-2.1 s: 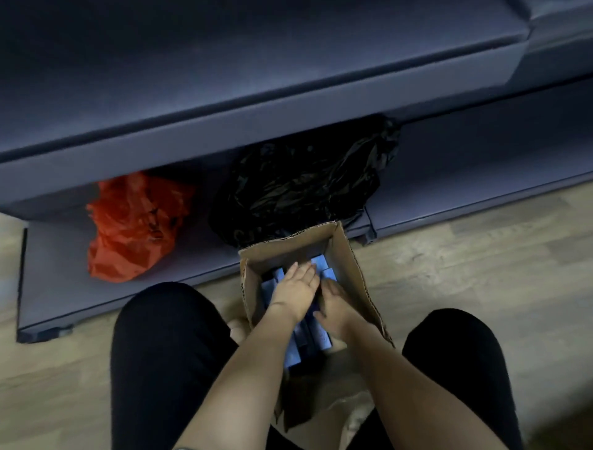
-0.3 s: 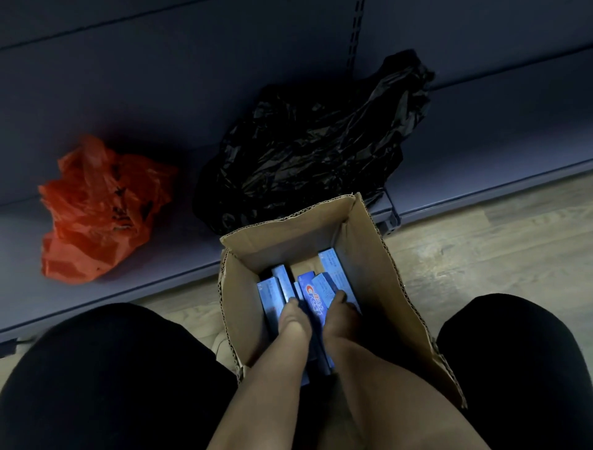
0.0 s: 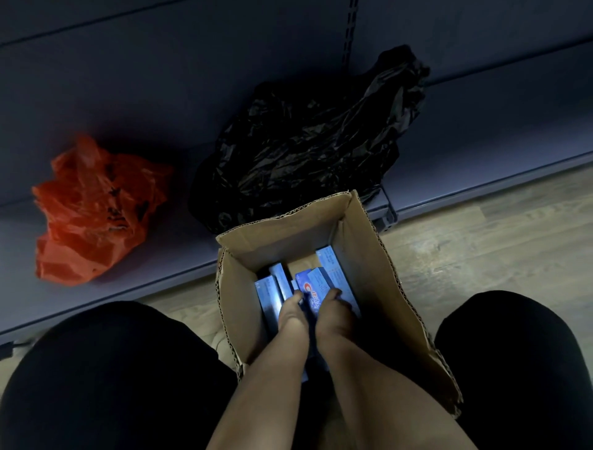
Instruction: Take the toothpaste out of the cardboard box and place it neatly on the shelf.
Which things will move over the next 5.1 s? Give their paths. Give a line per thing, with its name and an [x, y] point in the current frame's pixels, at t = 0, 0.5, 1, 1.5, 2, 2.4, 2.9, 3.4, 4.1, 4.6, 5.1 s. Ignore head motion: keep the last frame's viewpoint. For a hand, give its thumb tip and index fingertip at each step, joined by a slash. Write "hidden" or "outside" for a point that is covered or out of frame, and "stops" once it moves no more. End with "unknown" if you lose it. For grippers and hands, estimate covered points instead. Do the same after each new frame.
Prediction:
blue Crest toothpaste box: [286, 295] [284, 294] [278, 300] [271, 312] hidden hidden hidden hidden hidden hidden hidden
right hand: [335, 297]/[342, 283] [342, 293]/[340, 279] [341, 294]/[343, 280] [326, 313]/[335, 280] unknown

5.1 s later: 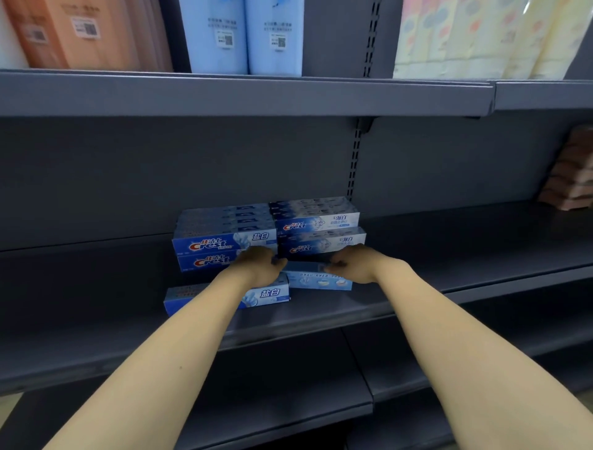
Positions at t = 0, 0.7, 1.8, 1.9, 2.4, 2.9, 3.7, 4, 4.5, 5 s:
blue Crest toothpaste box: [301, 276] [268, 268] [245, 266] [238, 265] [240, 267] [237, 269] [233, 265] stops
left hand: [286, 258]/[271, 271] [253, 250]/[243, 262] [220, 262]/[218, 245] [211, 263]/[207, 249] [201, 262]/[200, 263] [208, 264]/[205, 262] [225, 274]/[210, 268] [229, 274]/[208, 265] [236, 273]/[207, 259] [235, 289]/[211, 257]
right hand: [323, 267]/[341, 277] [303, 265]/[307, 256] [285, 271]/[275, 248] [281, 266]/[266, 245] [280, 260]/[271, 248] [278, 262]/[285, 263] [235, 272]/[248, 259] [238, 262]/[250, 276] [251, 263]/[254, 266] [246, 271]/[247, 252]

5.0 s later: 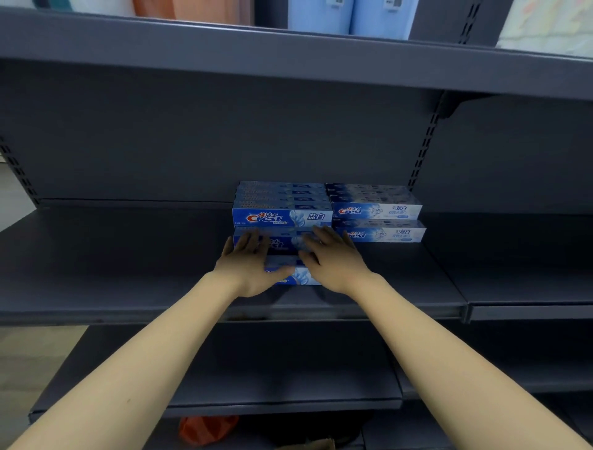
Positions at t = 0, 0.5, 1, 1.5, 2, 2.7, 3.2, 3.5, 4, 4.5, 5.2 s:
blue Crest toothpaste box: [281, 272] [282, 254] [284, 231] [283, 226] stops
left hand: [290, 265]/[267, 231] [275, 255]/[269, 220] [282, 229]/[275, 196] [280, 224]/[272, 190] [300, 235]/[282, 202] [359, 374]/[346, 328] outside/[340, 419] outside outside outside outside
right hand: [302, 250]/[303, 231] [303, 258]/[301, 230] [307, 233]/[308, 201] [303, 226]/[308, 191] [308, 236]/[324, 201] [381, 392]/[401, 352] outside/[379, 421] outside outside outside outside

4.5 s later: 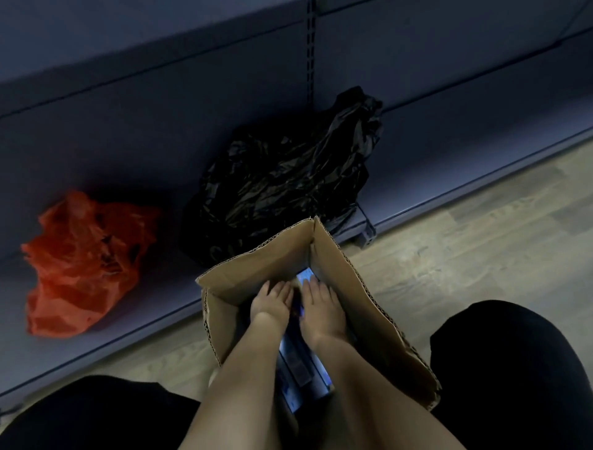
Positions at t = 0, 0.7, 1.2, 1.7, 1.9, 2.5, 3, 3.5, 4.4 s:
blue Crest toothpaste box: [316, 362] [303, 327] [306, 328] [305, 327] [304, 327] [327, 297] hidden hidden hidden
left hand: [282, 316]/[293, 280] [276, 339]/[288, 310] [280, 332]/[292, 312] [281, 324]/[290, 306] [280, 329]/[289, 309] [291, 307]/[303, 283] unknown
right hand: [303, 302]/[306, 271] [297, 341]/[303, 325] [315, 331]/[326, 323] [314, 339]/[324, 325] [312, 342]/[322, 326] [335, 317]/[343, 302] unknown

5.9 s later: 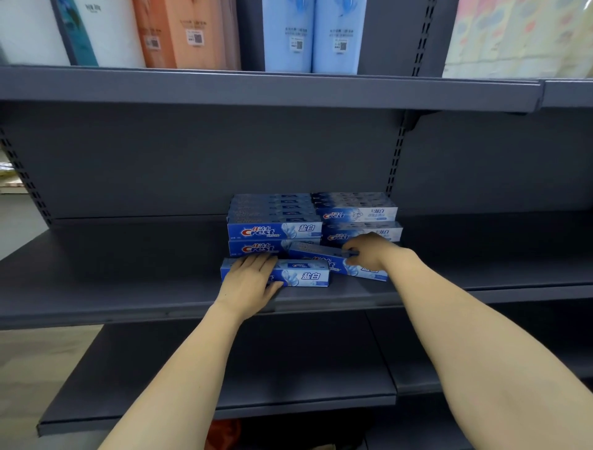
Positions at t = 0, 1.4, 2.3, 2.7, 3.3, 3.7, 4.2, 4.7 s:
blue Crest toothpaste box: [275, 272] [273, 271] [275, 264] [274, 245] [273, 239] stops
blue Crest toothpaste box: [337, 261] [285, 251] [276, 255] stops
left hand: [276, 287]/[270, 261] [273, 275]/[250, 248] [264, 291]/[246, 266] [271, 255]/[249, 232] [271, 234]/[254, 206] [276, 248]/[253, 206] [311, 282]/[286, 244] [331, 411]/[317, 367]
right hand: [345, 259]/[342, 249] [282, 277]/[282, 245] [285, 267]/[282, 240] [290, 244]/[285, 219] [287, 236]/[286, 209] [283, 245]/[291, 205] [327, 302]/[345, 265] [347, 419]/[358, 372]

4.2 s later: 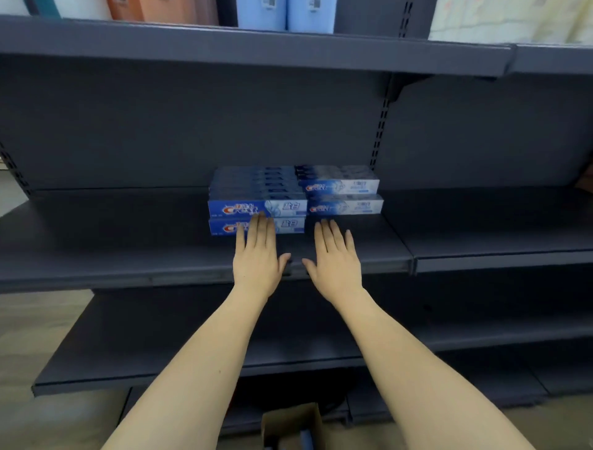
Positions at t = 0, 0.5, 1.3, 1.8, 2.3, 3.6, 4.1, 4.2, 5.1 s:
blue Crest toothpaste box: hidden outside outside outside outside outside outside outside [300, 378]
blue Crest toothpaste box: hidden outside outside outside outside hidden hidden hidden [355, 381]
left hand: [290, 249]/[266, 212] [307, 366]/[295, 328] outside/[294, 421] [290, 448]/[296, 425] outside outside outside outside/[302, 449] [276, 402]/[292, 383]
right hand: [306, 268]/[324, 233] [323, 373]/[334, 332] outside/[305, 420] outside/[303, 433] outside/[309, 447] unknown

